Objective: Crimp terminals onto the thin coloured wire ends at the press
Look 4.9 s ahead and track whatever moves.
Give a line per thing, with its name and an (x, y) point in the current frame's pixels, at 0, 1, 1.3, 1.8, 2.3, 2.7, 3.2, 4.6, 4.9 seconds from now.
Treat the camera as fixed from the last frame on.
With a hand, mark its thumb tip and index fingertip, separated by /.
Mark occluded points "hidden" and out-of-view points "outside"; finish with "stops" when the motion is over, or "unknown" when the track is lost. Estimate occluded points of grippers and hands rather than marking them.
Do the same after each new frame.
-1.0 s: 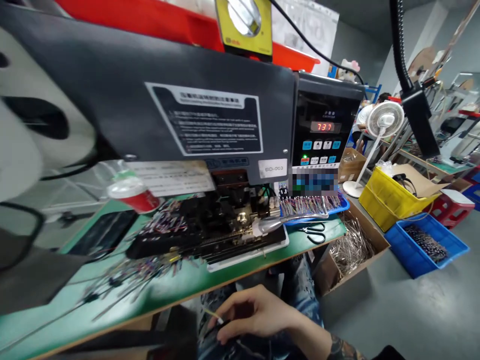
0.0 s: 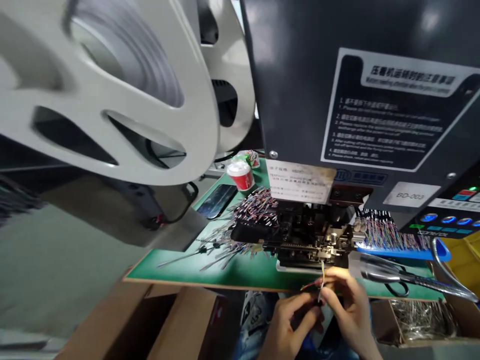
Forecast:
grey cable with thin coloured wire ends: (319, 286) (311, 303) (318, 307) (313, 296) (321, 295) (314, 306) (314, 320) (320, 278) (318, 277)
left hand: (321, 306)/(327, 313) (309, 289)/(314, 295) (317, 296)/(315, 301) (316, 286)/(306, 294) (321, 286)/(316, 295) (315, 294)/(310, 304) (311, 314)/(309, 327) (323, 293)/(327, 287) (324, 286)/(330, 280)
right hand: (320, 289)/(319, 276) (310, 311)/(308, 320) (315, 310)/(308, 323) (311, 305)/(306, 304) (320, 304)/(312, 307) (317, 306)/(305, 312) (314, 319)/(309, 327) (323, 270)/(317, 269) (321, 265)/(318, 264)

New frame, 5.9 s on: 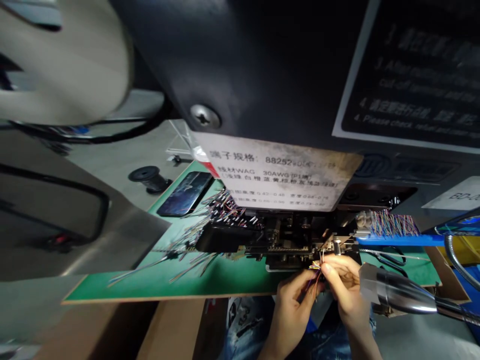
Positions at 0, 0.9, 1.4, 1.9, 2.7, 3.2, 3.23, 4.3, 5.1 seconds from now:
grey cable with thin coloured wire ends: (319, 275) (319, 278) (319, 278) (319, 285) (319, 277) (318, 286) (319, 284) (320, 277) (318, 277)
left hand: (326, 281)/(330, 280) (328, 289)/(331, 284) (326, 289)/(330, 280) (320, 308)/(326, 300) (325, 289)/(329, 283) (319, 306)/(323, 305) (319, 304)/(323, 301) (319, 287)/(323, 288) (321, 290)/(323, 288)
right hand: (320, 264)/(317, 260) (322, 265)/(316, 262) (321, 264)/(316, 260) (323, 276)/(321, 286) (322, 265)/(314, 263) (323, 272)/(324, 274) (324, 272)/(323, 273) (324, 264)/(317, 261) (325, 265)/(319, 263)

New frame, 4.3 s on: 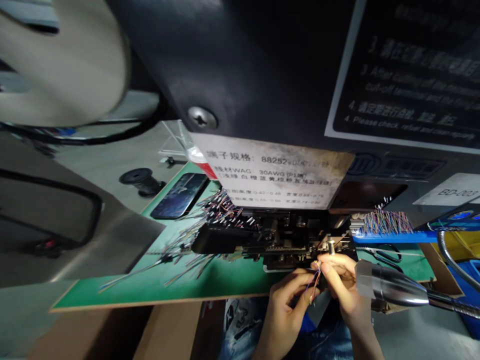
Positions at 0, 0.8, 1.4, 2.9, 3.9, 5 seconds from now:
grey cable with thin coloured wire ends: (317, 276) (316, 276) (316, 277) (316, 277) (318, 286) (315, 277)
left hand: (317, 286)/(321, 287) (319, 289)/(321, 287) (319, 289)/(320, 289) (319, 285)/(323, 289) (320, 300)/(324, 298) (319, 287)/(323, 288)
right hand: (322, 263)/(314, 260) (322, 264)/(316, 262) (320, 264)/(316, 262) (322, 263)/(317, 260) (322, 275)/(316, 277) (319, 264)/(316, 260)

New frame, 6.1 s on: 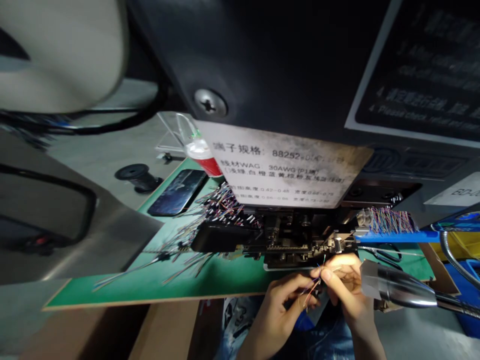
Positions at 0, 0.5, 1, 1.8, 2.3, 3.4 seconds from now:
left hand: (312, 291)/(322, 293) (311, 280)/(323, 282) (305, 276)/(323, 276) (308, 278)/(321, 274) (315, 304)/(318, 305) (310, 285)/(319, 277)
right hand: (322, 271)/(323, 271) (324, 264)/(327, 273) (323, 266)/(323, 271) (322, 260)/(318, 258) (323, 273)/(322, 280) (320, 262)/(317, 259)

